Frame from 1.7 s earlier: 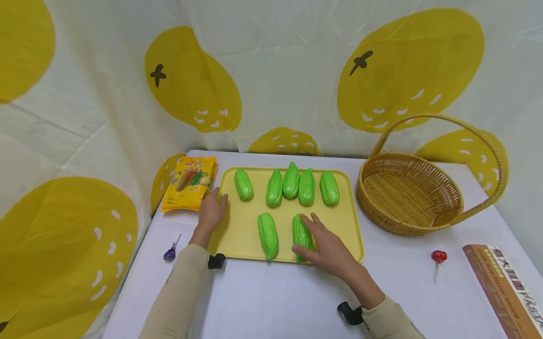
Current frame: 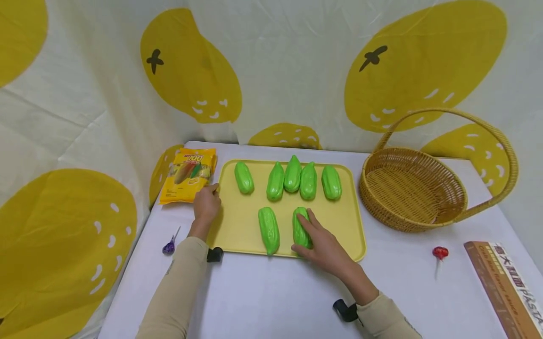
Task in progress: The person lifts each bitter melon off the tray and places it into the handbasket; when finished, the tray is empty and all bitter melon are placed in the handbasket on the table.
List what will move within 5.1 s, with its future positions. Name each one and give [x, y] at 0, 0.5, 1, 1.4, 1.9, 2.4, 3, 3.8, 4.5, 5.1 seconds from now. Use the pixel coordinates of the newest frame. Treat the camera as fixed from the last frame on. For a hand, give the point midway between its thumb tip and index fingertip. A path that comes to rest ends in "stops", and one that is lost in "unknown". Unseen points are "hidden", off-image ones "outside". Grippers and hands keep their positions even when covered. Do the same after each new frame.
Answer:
green bitter melon: [301, 229] [303, 224] [308, 218] [318, 209] [330, 202] [346, 194] [363, 189] [400, 180] [415, 184] [418, 191]
right hand: [301, 231] [303, 228] [309, 222] [320, 215] [331, 206] [350, 198] [365, 193] [404, 179] [420, 180] [422, 185]

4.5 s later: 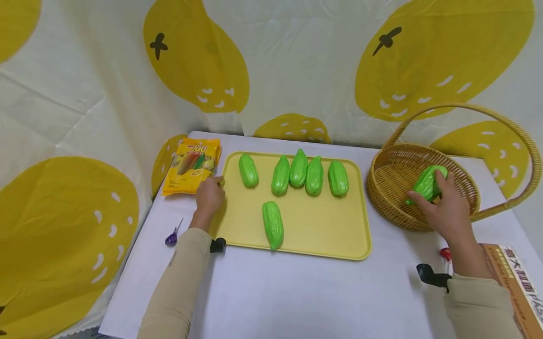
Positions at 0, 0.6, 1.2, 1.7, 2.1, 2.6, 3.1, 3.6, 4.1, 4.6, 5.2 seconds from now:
green bitter melon: [428, 184] [432, 191] [432, 200] [433, 202] [436, 202] [458, 204] stops
right hand: [433, 180] [434, 184] [430, 191] [427, 196] [427, 194] [430, 176] [317, 209] [284, 220] [273, 226] stops

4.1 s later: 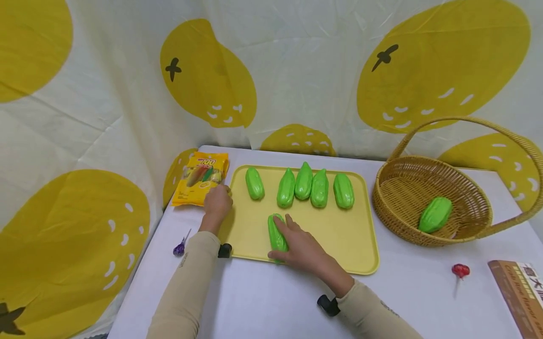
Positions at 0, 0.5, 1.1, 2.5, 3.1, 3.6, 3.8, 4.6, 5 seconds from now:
green bitter melon: [277, 235] [276, 235] [279, 234] [333, 198] [358, 192] [384, 189] [399, 185] [418, 191] [413, 195]
right hand: [277, 236] [276, 238] [280, 237] [335, 201] [363, 195] [391, 190] [404, 187] [425, 188] [420, 190]

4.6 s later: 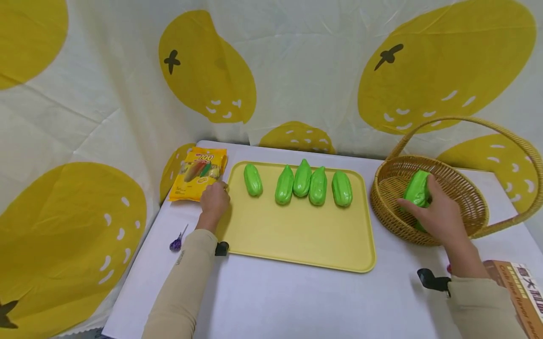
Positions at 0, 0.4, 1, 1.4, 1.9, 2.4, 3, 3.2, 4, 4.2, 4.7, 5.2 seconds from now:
green bitter melon: [417, 190] [411, 194] [415, 197] [413, 202] stops
right hand: [424, 187] [418, 190] [420, 193] [420, 199] [419, 198] [420, 198] [419, 186] [413, 183] [368, 179] [357, 183] [347, 187] [346, 188]

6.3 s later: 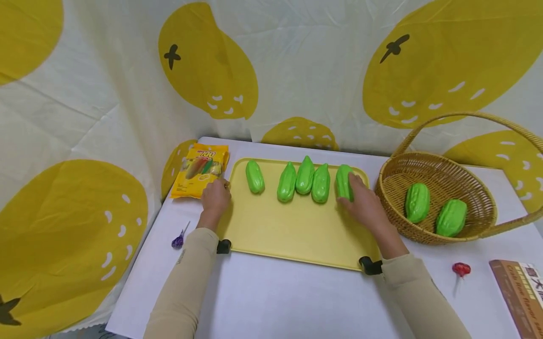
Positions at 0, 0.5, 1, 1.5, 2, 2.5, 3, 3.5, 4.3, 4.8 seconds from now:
green bitter melon: [344, 183] [346, 179] [358, 178] [372, 181] [386, 184] [398, 186] [414, 188] [421, 190] [422, 191] [438, 193]
right hand: [352, 185] [353, 183] [365, 184] [379, 185] [392, 189] [407, 190] [421, 192] [429, 193] [432, 190] [450, 192]

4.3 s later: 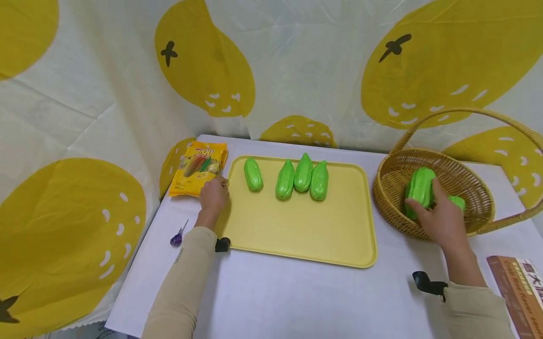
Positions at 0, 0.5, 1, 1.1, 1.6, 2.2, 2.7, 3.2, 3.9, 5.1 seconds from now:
green bitter melon: [420, 188] [436, 190] [444, 190] [446, 190] [444, 190] [444, 192] [440, 197] stops
right hand: [430, 187] [448, 189] [456, 190] [457, 189] [458, 191] [455, 192] [455, 194] [448, 191] [382, 184] [331, 190]

